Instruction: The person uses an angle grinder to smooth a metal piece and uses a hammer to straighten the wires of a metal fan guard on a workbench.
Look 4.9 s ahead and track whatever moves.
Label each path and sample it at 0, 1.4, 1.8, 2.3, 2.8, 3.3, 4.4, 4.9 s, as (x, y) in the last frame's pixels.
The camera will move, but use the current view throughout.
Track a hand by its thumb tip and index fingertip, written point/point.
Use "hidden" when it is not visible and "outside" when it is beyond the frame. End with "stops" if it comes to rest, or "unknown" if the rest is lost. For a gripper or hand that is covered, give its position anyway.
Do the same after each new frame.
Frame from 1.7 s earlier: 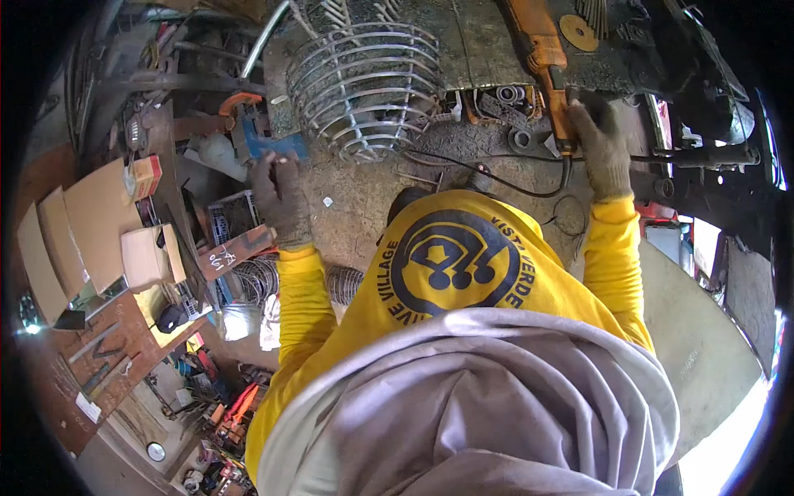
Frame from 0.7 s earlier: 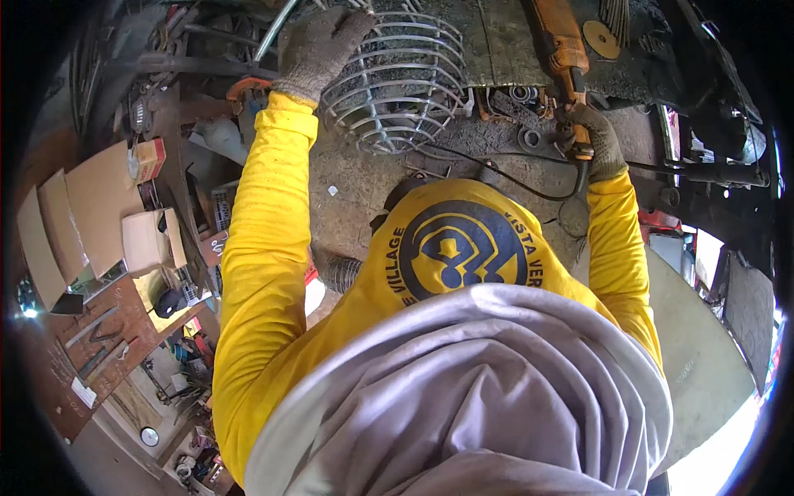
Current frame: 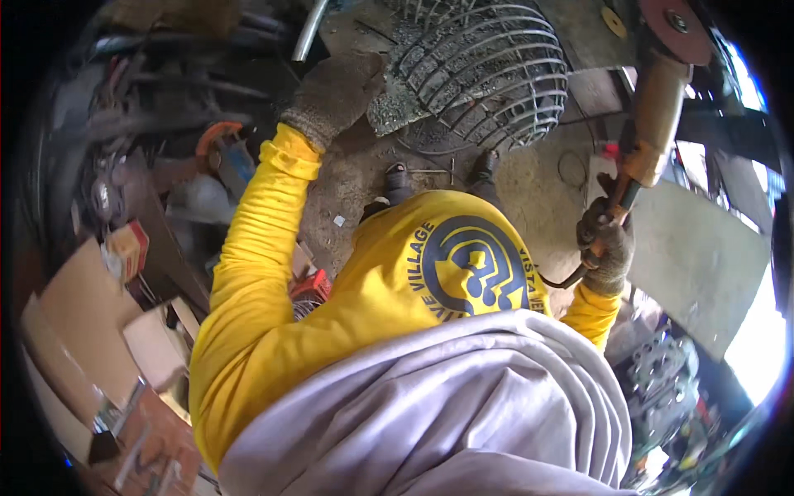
orange angle grinder: (654, 130) (445, 262) (418, 237) (410, 229) (410, 222) (415, 225) (484, 277) (599, 273)
left hand: (386, 76)/(386, 55) (421, 341)/(458, 320) (388, 318)/(437, 304) (388, 304)/(436, 293) (385, 290)/(432, 286) (397, 287)/(430, 287) (437, 345)/(480, 307) (469, 83)/(459, 66)
right hand: (604, 215)/(602, 177) (383, 366)/(416, 338) (356, 359)/(400, 329) (347, 349)/(390, 322) (344, 341)/(386, 315) (348, 330)/(387, 308) (389, 342)/(424, 313) (531, 324)/(543, 297)

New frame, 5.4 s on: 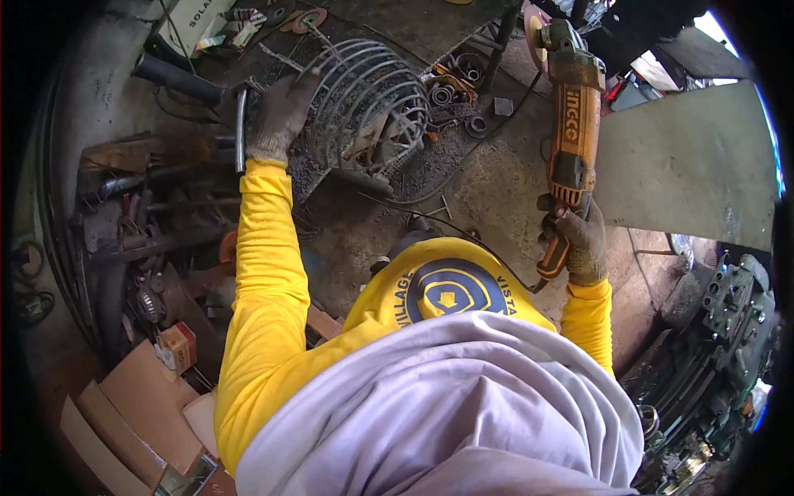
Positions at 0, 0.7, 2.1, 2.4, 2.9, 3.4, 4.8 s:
orange angle grinder: (574, 134) (505, 32) (415, 21) (415, 19) (417, 27) (426, 27) (428, 23)
metal wire fan guard: (362, 105) (339, 118) (283, 182) (282, 180) (287, 162) (298, 146) (358, 121)
left hand: (315, 69)/(310, 81) (289, 107)/(282, 117) (202, 252)/(208, 222) (199, 250)/(206, 221) (193, 227)/(211, 199) (216, 214)/(232, 199) (316, 224)/(302, 204)
right hand: (559, 212)/(557, 190) (539, 78)/(516, 79) (456, 31)/(424, 43) (455, 31)/(419, 40) (451, 43)/(421, 58) (467, 41)/(447, 56) (439, 55)/(424, 83)

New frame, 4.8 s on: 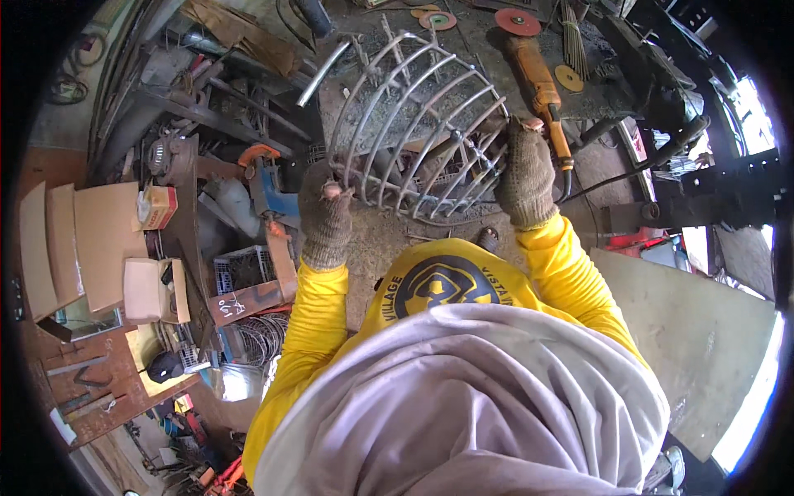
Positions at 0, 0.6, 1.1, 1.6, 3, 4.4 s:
metal wire fan guard: (419, 130) (371, 216) (380, 233) (364, 151) (340, 205) (231, 192)
steel hammer with pipe handle: (325, 69) (325, 69) (325, 69) (325, 69) (325, 69) (361, 42)
left hand: (334, 187)/(334, 165) (299, 205)/(315, 174) (368, 218)/(369, 188) (268, 187)/(291, 171) (283, 209)/(286, 198) (229, 201)/(219, 203)
right hand: (516, 120)/(491, 134) (403, 169)/(397, 142) (313, 195)/(314, 129) (486, 124)/(433, 130) (456, 178)/(431, 154) (349, 64)/(356, 58)

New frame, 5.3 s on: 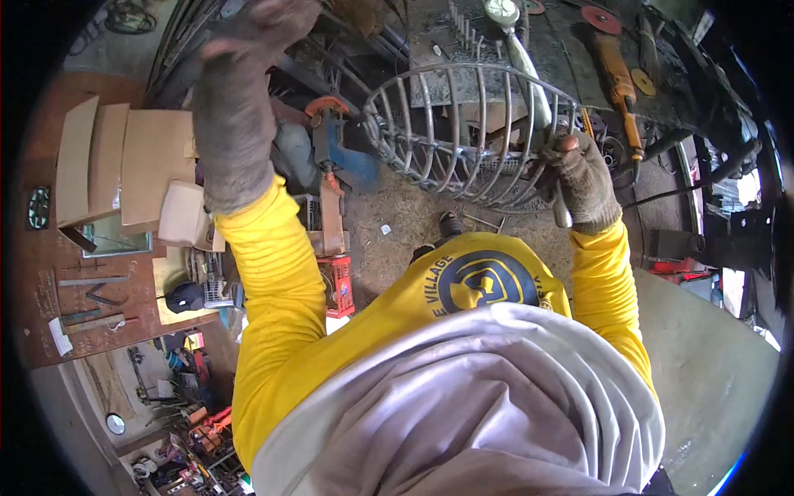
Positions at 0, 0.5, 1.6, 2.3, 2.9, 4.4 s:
metal wire fan guard: (471, 134) (519, 159) (498, 109) (517, 113) (519, 200) (494, 162)
steel hammer with pipe handle: (526, 74) (609, 135) (632, 171) (586, 118) (577, 119) (673, 166)
left hand: (300, 58)/(310, 27) (405, 160)/(429, 134) (398, 128)/(441, 111) (515, 186)/(504, 130) (506, 203)/(509, 178) (435, 116)/(430, 112)
right hand: (558, 145)/(526, 143) (621, 168)/(593, 156) (572, 223)/(543, 189) (541, 192)/(546, 175) (547, 199)/(541, 167) (609, 208)/(637, 157)

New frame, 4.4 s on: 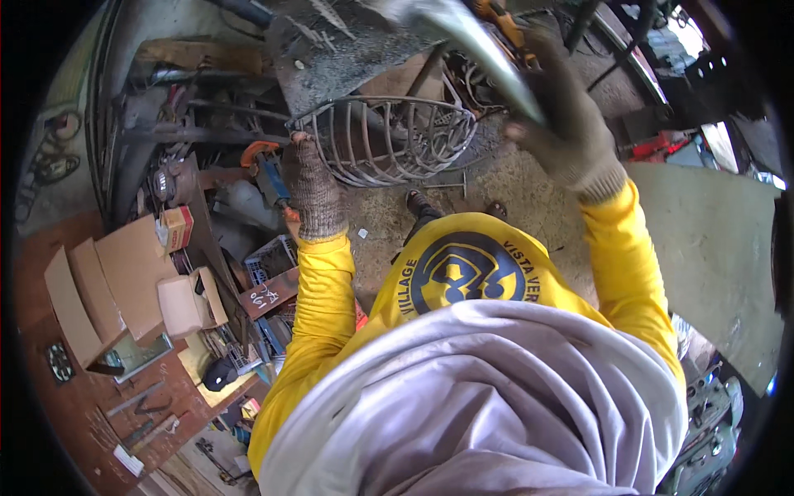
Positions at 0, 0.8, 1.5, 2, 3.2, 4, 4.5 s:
metal wire fan guard: (385, 140) (413, 134) (429, 158) (428, 162) (365, 155) (394, 172) (442, 158)
steel hammer with pipe handle: (471, 43) (532, 89) (456, 98) (536, 142) (436, 189) (482, 216) (489, 192)
left hand: (304, 132)/(305, 127) (308, 116)/(325, 102) (420, 146)/(392, 106) (406, 144)/(391, 140) (357, 145)/(348, 133) (366, 135)/(364, 119) (413, 133)/(407, 112)
right hand: (497, 131)/(505, 57) (510, 101)/(505, 84) (444, 133)/(455, 114) (517, 167)/(526, 138) (420, 221)/(441, 198) (471, 237)/(491, 209) (478, 226)/(501, 191)

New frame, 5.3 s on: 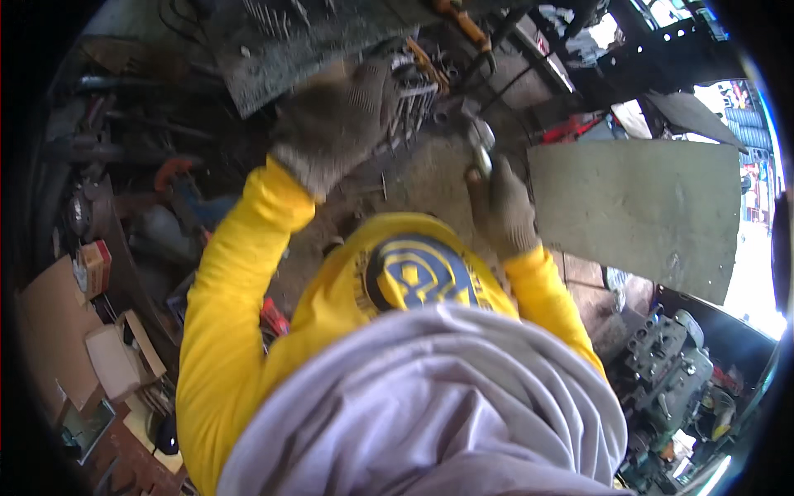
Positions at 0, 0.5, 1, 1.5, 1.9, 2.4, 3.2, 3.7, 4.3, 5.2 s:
metal wire fan guard: (407, 109) (392, 96) (384, 126) (414, 114) (410, 89) (393, 82) (391, 119) (409, 97) (400, 91) (377, 111)
steel hammer with pipe handle: (480, 146) (474, 150) (478, 163) (469, 143) (485, 134) (482, 130) (463, 163) (584, 209) (585, 191) (506, 133)
left hand: (384, 74)/(375, 51) (365, 70)/(354, 54) (334, 82)/(333, 70) (398, 96)/(390, 77) (396, 79)/(388, 65) (375, 56)/(362, 37) (343, 81)/(338, 69) (386, 89)/(388, 59) (375, 67)/(366, 51) (330, 72)/(321, 60)
right hand: (465, 177)/(478, 163) (460, 176)/(475, 163) (464, 183)/(478, 159) (461, 171)/(477, 144) (468, 163)/(478, 145) (466, 161)/(471, 145) (450, 192)/(464, 165) (465, 164)/(476, 146) (492, 173)/(487, 145) (491, 159)/(477, 156)

